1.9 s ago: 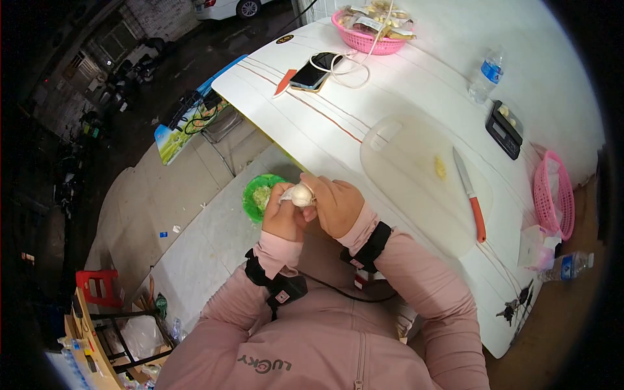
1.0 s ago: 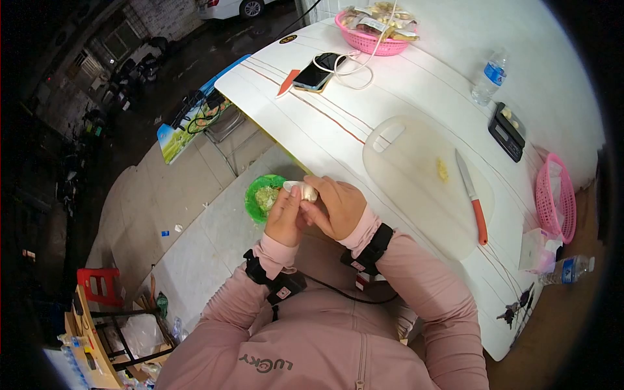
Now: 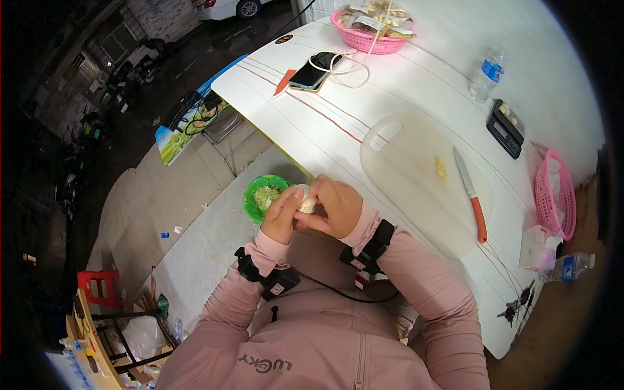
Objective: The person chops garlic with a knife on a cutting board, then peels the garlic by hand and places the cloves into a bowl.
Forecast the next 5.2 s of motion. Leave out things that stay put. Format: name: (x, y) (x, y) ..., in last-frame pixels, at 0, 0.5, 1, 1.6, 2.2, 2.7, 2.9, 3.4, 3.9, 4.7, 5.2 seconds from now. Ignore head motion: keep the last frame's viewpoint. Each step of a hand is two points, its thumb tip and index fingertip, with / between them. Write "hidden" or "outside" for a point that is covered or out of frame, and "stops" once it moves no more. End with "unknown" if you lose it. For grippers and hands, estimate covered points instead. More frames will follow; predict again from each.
garlic bulb: (306, 202) (309, 204) (307, 207) (307, 192) (307, 187) (306, 181) (301, 176) (299, 160) (302, 123) stops
plump garlic clove: hidden hidden hidden hidden hidden (320, 180) (318, 176) (337, 161) (342, 153) (325, 162) (312, 173)
left hand: (296, 189)/(310, 196) (298, 192)/(310, 189) (299, 190)/(313, 186) (301, 190)/(316, 188) (300, 184)/(315, 187) (290, 166)/(313, 175) (283, 163)/(308, 169) (278, 154)/(304, 152) (304, 127)/(297, 114) (317, 174)/(314, 156) (306, 185)/(303, 168)
right hand: (299, 217)/(311, 193) (302, 217)/(309, 192) (302, 219)/(307, 203) (305, 221)/(309, 211) (308, 216)/(308, 206) (315, 189)/(316, 177) (319, 185)/(316, 171) (336, 167)/(333, 157) (337, 161)/(342, 147) (327, 173)/(330, 157) (317, 188)/(317, 174)

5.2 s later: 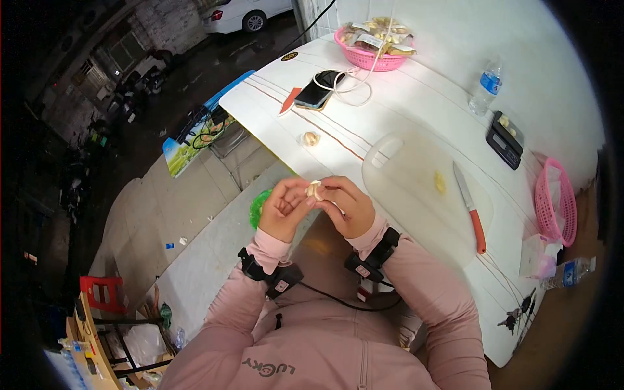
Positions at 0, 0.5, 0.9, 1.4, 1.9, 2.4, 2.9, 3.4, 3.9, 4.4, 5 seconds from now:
plump garlic clove: (316, 189) (314, 192) (317, 188) (324, 190) (328, 197) (319, 197) (326, 186) (324, 188) (324, 189) (319, 196) (347, 187)
left hand: (310, 201)/(307, 185) (306, 202)/(312, 184) (306, 196)/(313, 183) (307, 191)/(311, 191) (315, 195)/(315, 201) (305, 199)/(312, 207) (264, 184)/(264, 187) (238, 182)/(235, 173) (232, 176)/(226, 180) (266, 203)/(268, 209) (305, 208)/(301, 218)
right hand: (321, 204)/(320, 191) (321, 205)/(318, 194) (324, 201)/(321, 191) (325, 196)/(324, 185) (323, 201)/(325, 197) (325, 193)/(316, 199) (330, 183)/(322, 188) (328, 185)/(321, 190) (328, 185)/(322, 190) (321, 194)/(317, 196) (316, 195)/(321, 194)

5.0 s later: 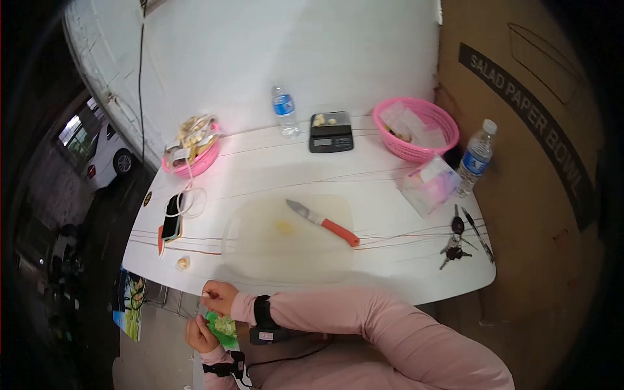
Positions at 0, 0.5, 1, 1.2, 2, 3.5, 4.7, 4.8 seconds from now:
plump garlic clove: (213, 284) (222, 269) (232, 251) (236, 244) (250, 219) hidden (259, 233) (259, 234)
small unpeeled garlic clove: hidden hidden (221, 259) (232, 245) hidden hidden hidden hidden
knife with orange handle: (322, 221) (322, 221) (322, 221) (322, 221) (320, 222) (280, 241) stops
left hand: (199, 314)/(205, 322) (205, 300)/(210, 312) (235, 245)/(238, 240) (246, 232)/(250, 231) (244, 209)/(250, 217) (262, 239)/(250, 232) (260, 236)/(254, 231) (257, 233)/(253, 231)
right hand: (201, 301)/(204, 299) (221, 272)/(220, 266) (237, 248)/(240, 246) (253, 236)/(258, 234) (326, 234)/(338, 223) (290, 253)/(287, 240) stops

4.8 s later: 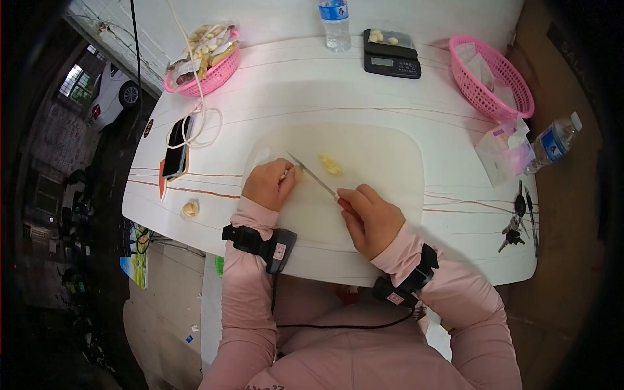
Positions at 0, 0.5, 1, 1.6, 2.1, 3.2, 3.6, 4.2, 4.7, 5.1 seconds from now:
small unpeeled garlic clove: hidden hidden (284, 176) (317, 197) stops
knife with orange handle: (334, 195) (335, 195) (335, 197) (336, 197) (339, 197) (335, 195) (332, 191) (320, 179) (311, 172) (319, 180)
right hand: (347, 213)/(344, 193) (348, 214)/(344, 194) (349, 215)/(343, 195) (349, 215)/(344, 195) (348, 215)/(345, 194) (351, 214)/(341, 193) (346, 209)/(338, 187) (331, 193)/(322, 176) (320, 186)/(312, 171) (327, 193)/(319, 179)

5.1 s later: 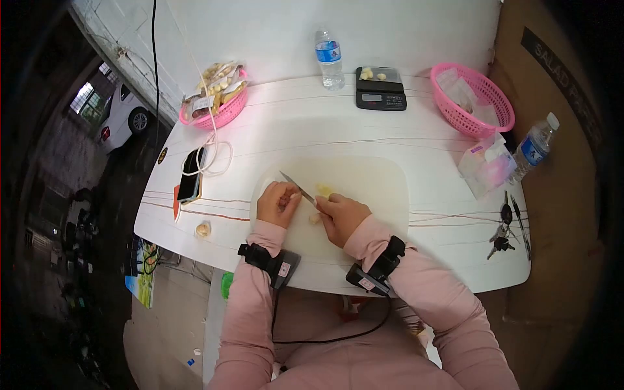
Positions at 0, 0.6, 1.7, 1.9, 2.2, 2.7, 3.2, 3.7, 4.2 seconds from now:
plump garlic clove: (292, 194) (291, 193) (308, 206) (316, 211) (313, 210) (312, 209) (312, 206) (303, 202) (285, 198)
knife with orange handle: (316, 203) (317, 188) (354, 178) stops
left hand: (297, 195)/(294, 190) (295, 194)/(291, 190) (308, 210)/(306, 200) (309, 211)/(308, 202) (309, 215)/(309, 206) (307, 215)/(309, 207) (303, 211)/(305, 203) (301, 208)/(299, 202) (281, 201)/(278, 194)
right hand: (323, 214)/(317, 202) (323, 203)/(320, 189) (318, 218)/(316, 203) (318, 217)/(316, 208) (318, 217)/(322, 210) (316, 215)/(318, 207) (318, 215)/(318, 207) (319, 217)/(318, 209) (314, 223)/(311, 217)

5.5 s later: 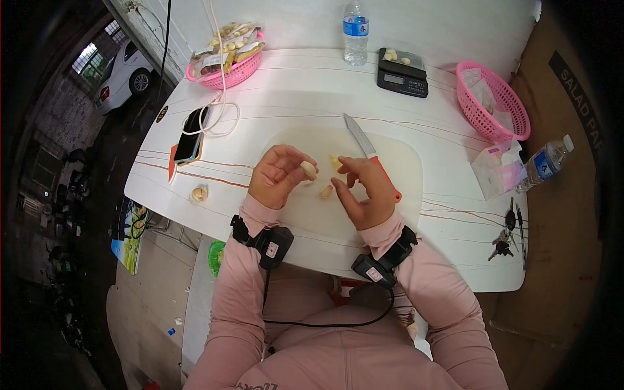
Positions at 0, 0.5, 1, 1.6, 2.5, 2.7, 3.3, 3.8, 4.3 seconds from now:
plump garlic clove: (308, 170) (326, 181) (324, 182) (324, 183) (311, 174) (314, 180) (316, 181) (319, 185) (312, 181)
left hand: (301, 171)/(299, 154) (319, 186)/(316, 168) (321, 195)/(321, 173) (322, 196)/(322, 175) (307, 179)/(300, 158) (313, 188)/(305, 163) (316, 193)/(312, 166) (321, 199)/(319, 175) (316, 192)/(316, 174)
right hand: (335, 182)/(340, 161) (331, 188)/(348, 179) (334, 189)/(344, 178) (334, 192)/(337, 183) (332, 196)/(334, 188) (331, 192)/(336, 179) (330, 195)/(330, 184) (331, 196)/(332, 184) (335, 198)/(334, 193)

